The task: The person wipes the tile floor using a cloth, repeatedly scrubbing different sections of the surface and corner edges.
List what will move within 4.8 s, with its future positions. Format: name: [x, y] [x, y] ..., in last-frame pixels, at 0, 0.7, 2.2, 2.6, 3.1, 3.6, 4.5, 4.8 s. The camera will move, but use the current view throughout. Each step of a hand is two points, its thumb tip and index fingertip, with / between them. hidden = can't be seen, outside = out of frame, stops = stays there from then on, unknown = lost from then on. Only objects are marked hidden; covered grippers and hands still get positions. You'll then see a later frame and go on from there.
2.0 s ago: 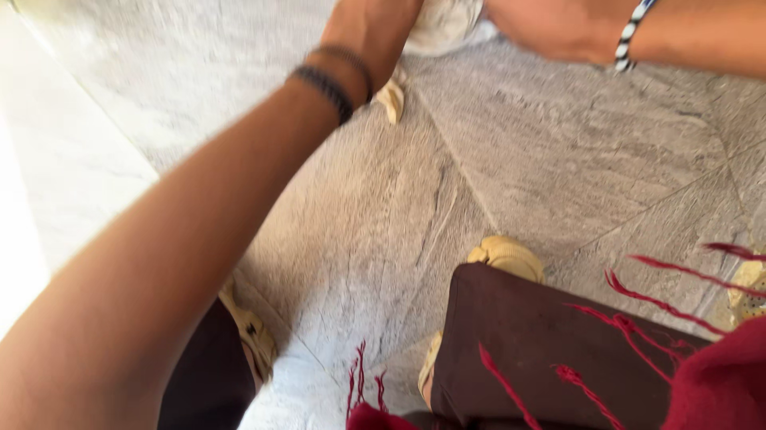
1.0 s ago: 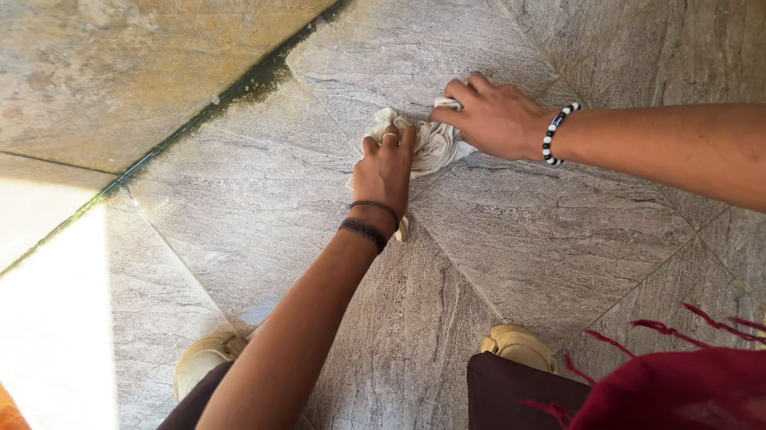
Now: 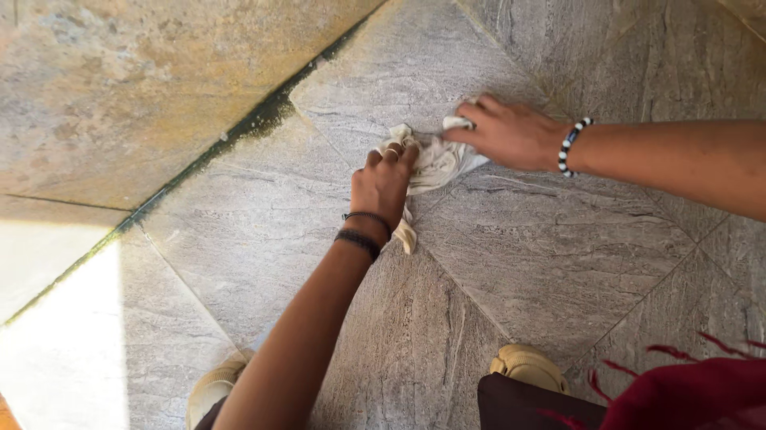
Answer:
off-white cloth rag: [425, 161] [438, 233] [455, 170] [443, 230] [392, 157] [345, 222] [241, 259] [310, 165]
left hand: [400, 178]/[410, 153] [420, 253]/[444, 234] [420, 189]/[429, 166] [445, 274]/[444, 234] [369, 175]/[361, 137] [345, 254]/[335, 234] [227, 286]/[216, 265] [297, 202]/[287, 183]
right hand: [482, 143]/[445, 135] [485, 254]/[469, 249] [506, 153]/[470, 145] [491, 268]/[458, 267] [430, 130]/[397, 121] [372, 239]/[354, 244] [257, 222]/[225, 230] [351, 137]/[318, 139]

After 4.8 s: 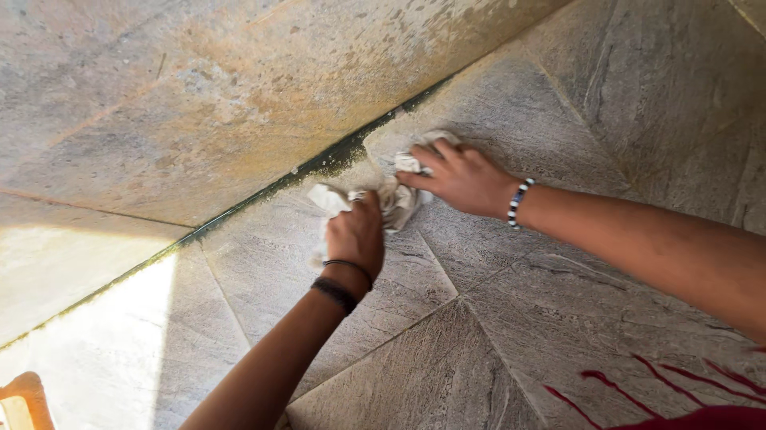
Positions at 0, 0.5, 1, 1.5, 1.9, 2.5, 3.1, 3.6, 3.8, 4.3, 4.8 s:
off-white cloth rag: [389, 193] [436, 252] [337, 257] [279, 257] [301, 241] [186, 385] [328, 196] [361, 234] [266, 312] [424, 183] [346, 274]
left hand: [369, 225]/[365, 206] [417, 285]/[414, 260] [290, 269]/[288, 254] [212, 277]/[227, 234] [231, 280]/[242, 263] [154, 352]/[158, 336] [171, 348]/[178, 332] [213, 283]/[227, 258] [206, 319]/[213, 295] [216, 292]/[227, 278] [209, 289]/[231, 269]
right hand: [433, 174]/[402, 171] [473, 258]/[451, 242] [352, 269]/[339, 236] [313, 248]/[285, 201] [297, 271]/[276, 215] [193, 422]/[161, 419] [337, 215]/[319, 199] [348, 271]/[345, 241] [259, 351]/[233, 328] [431, 209]/[427, 177] [339, 309]/[330, 282]

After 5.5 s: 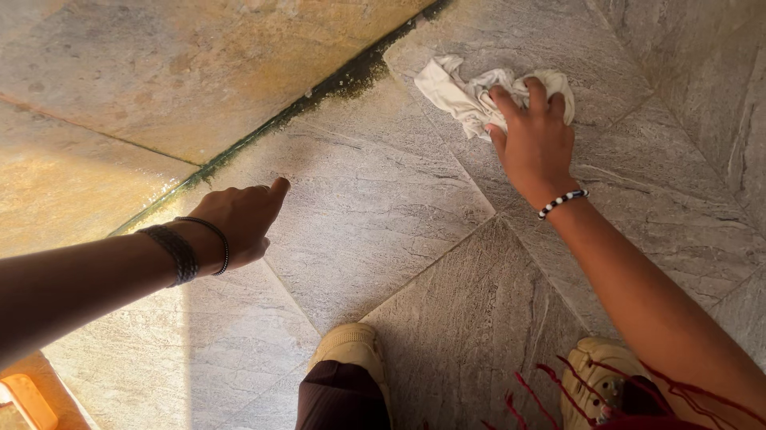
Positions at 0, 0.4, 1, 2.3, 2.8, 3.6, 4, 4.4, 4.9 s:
off-white cloth rag: [493, 99] [376, 191] [349, 168] [355, 193] [356, 200] [358, 199] [355, 200] [345, 211] [355, 213]
left hand: [258, 235]/[274, 191] [280, 239]/[296, 173] [316, 218]/[318, 170] [325, 220]/[324, 202] [329, 234]/[329, 210] [330, 222]/[332, 198] [336, 233]/[333, 209] [314, 233]/[318, 210] [329, 238]/[320, 212]
right hand: [488, 130]/[495, 92] [375, 228]/[365, 197] [356, 202]/[325, 173] [360, 230]/[338, 198] [370, 235]/[344, 204] [372, 224]/[347, 197] [374, 232]/[347, 205] [364, 217]/[343, 182] [380, 206]/[374, 187]

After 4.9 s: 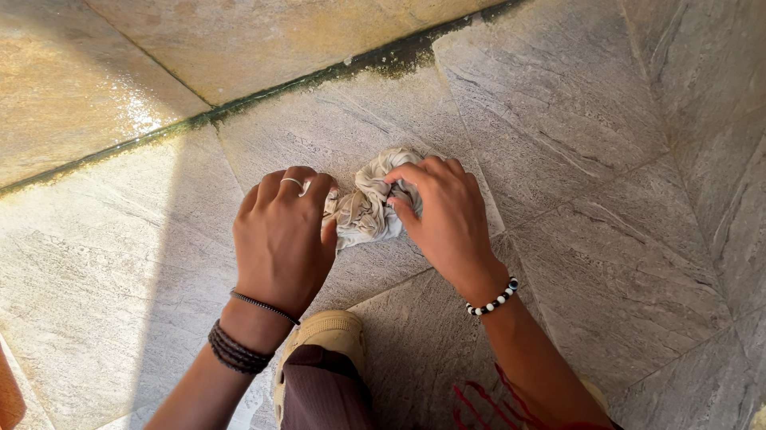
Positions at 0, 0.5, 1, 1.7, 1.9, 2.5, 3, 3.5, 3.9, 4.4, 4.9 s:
off-white cloth rag: [365, 203] [360, 211] [335, 208] [340, 206] [347, 206] [356, 129] [375, 204] [358, 203] [336, 200] [341, 195] [334, 158]
left hand: [330, 224]/[328, 192] [329, 224]/[326, 216] [257, 204]/[240, 192] [326, 216]/[326, 200] [297, 215]/[296, 199] [265, 141]/[228, 132] [351, 251]/[340, 190] [336, 235]/[339, 180] [317, 244]/[327, 186] [329, 236]/[331, 188] [324, 190]/[325, 144]
right hand: [392, 202]/[392, 181] [382, 211]/[392, 195] [390, 193]/[388, 166] [379, 215]/[393, 213] [410, 208]/[416, 205] [514, 108]/[520, 97] [452, 218]/[456, 162] [381, 249]/[385, 166] [372, 234]/[348, 190] [374, 215]/[353, 182] [376, 177]/[347, 136]

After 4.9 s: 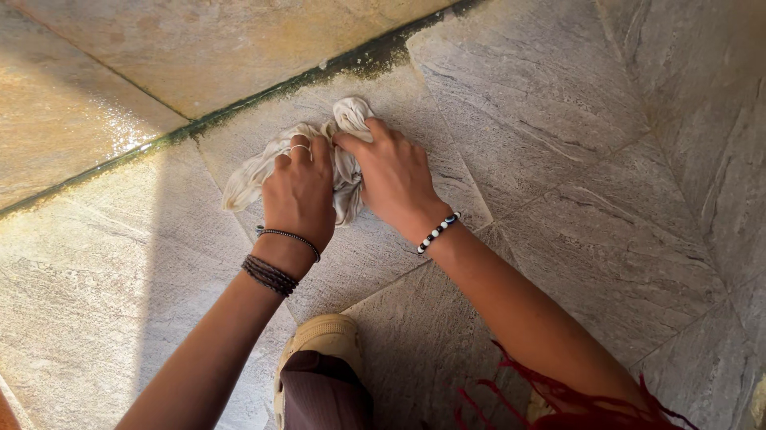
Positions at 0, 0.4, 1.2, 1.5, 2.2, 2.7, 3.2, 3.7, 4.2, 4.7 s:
off-white cloth rag: [329, 158] [348, 200] [355, 160] [360, 180] [371, 183] [364, 163] [365, 161] [363, 190] [367, 206] [362, 192]
left hand: [321, 190]/[319, 144] [337, 251]/[343, 196] [348, 199]/[358, 153] [360, 220]/[364, 176] [372, 230]/[375, 188] [356, 197]/[360, 163] [363, 188]/[362, 154] [357, 215]/[363, 183] [364, 244]/[372, 208] [358, 218]/[364, 189]
right hand: [372, 175]/[341, 136] [390, 228]/[365, 190] [407, 180]/[380, 143] [410, 214]/[385, 173] [416, 211]/[394, 177] [410, 192]/[386, 152] [406, 186]/[386, 142] [400, 221]/[383, 172] [405, 243]/[388, 195] [402, 220]/[382, 177]

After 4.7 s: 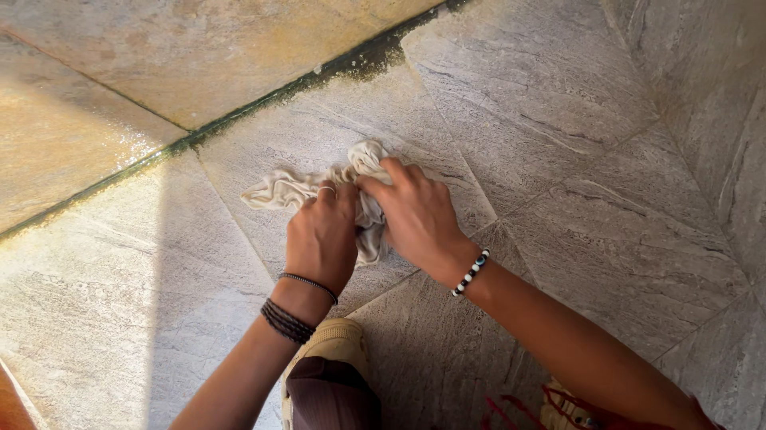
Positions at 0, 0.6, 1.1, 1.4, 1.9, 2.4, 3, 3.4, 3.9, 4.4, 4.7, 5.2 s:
off-white cloth rag: [347, 193] [321, 166] [273, 258] [234, 203] [377, 97] [444, 216] [220, 234] [335, 122] [504, 185] [399, 210] [237, 195] [107, 387]
left hand: [346, 220]/[349, 191] [321, 190]/[319, 162] [301, 296]/[275, 256] [248, 224]/[226, 202] [365, 118]/[369, 92] [423, 256]/[441, 216] [198, 275]/[205, 234] [319, 142]/[333, 96] [477, 182]/[490, 165] [375, 234]/[377, 203] [227, 235]/[207, 206] [127, 423]/[89, 406]
right hand: [390, 218]/[366, 178] [367, 185]/[339, 147] [301, 254]/[283, 249] [265, 190]/[238, 180] [430, 116]/[405, 85] [486, 255]/[466, 224] [258, 246]/[227, 227] [393, 138]/[368, 107] [539, 221]/[538, 186] [442, 221]/[431, 184] [286, 182]/[246, 151] [130, 398]/[118, 384]

